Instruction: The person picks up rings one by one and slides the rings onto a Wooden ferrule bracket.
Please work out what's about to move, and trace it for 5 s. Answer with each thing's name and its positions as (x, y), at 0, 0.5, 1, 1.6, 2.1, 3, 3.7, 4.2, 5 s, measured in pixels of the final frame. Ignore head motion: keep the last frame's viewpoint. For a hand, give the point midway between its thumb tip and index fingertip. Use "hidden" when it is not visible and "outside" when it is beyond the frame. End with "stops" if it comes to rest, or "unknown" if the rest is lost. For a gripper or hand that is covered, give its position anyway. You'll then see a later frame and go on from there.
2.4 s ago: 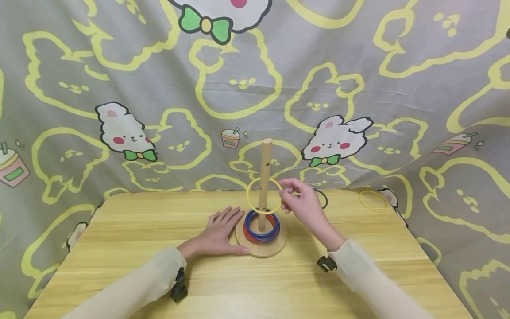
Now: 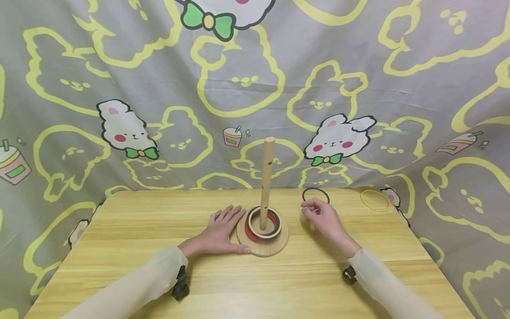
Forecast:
dark blue plastic ring: (316, 198) (316, 198) (316, 198) (317, 199) (305, 208) (299, 190) (286, 155) (274, 156) (263, 194)
right hand: (303, 209) (314, 204) (312, 209) (316, 200) (313, 198) (315, 180) (309, 152) (296, 156) (282, 193)

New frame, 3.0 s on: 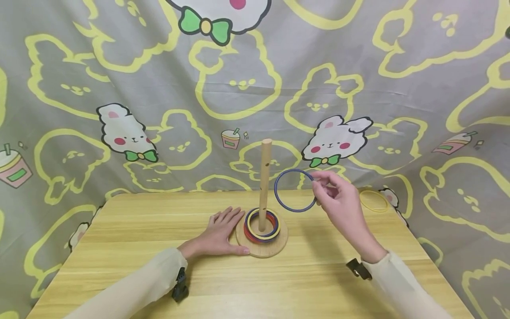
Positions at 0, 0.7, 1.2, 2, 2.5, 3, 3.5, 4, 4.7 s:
dark blue plastic ring: (296, 191) (282, 156) (271, 158) (261, 195) (260, 211) (261, 218) stops
right hand: (312, 181) (305, 153) (293, 157) (279, 194) (276, 207) (275, 214) (275, 215) (278, 213) (296, 209)

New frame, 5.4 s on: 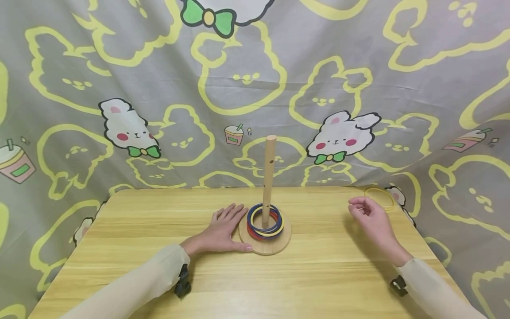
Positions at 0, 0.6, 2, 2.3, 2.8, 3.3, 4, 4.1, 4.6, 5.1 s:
yellow plastic ring: (379, 198) (379, 198) (370, 207) (360, 210) (338, 211) (316, 206) (297, 177) (293, 173) (283, 152) (274, 172)
right hand: (352, 205) (379, 199) (371, 211) (362, 207) (348, 202) (332, 195) (315, 169) (313, 164) (304, 147) (291, 168)

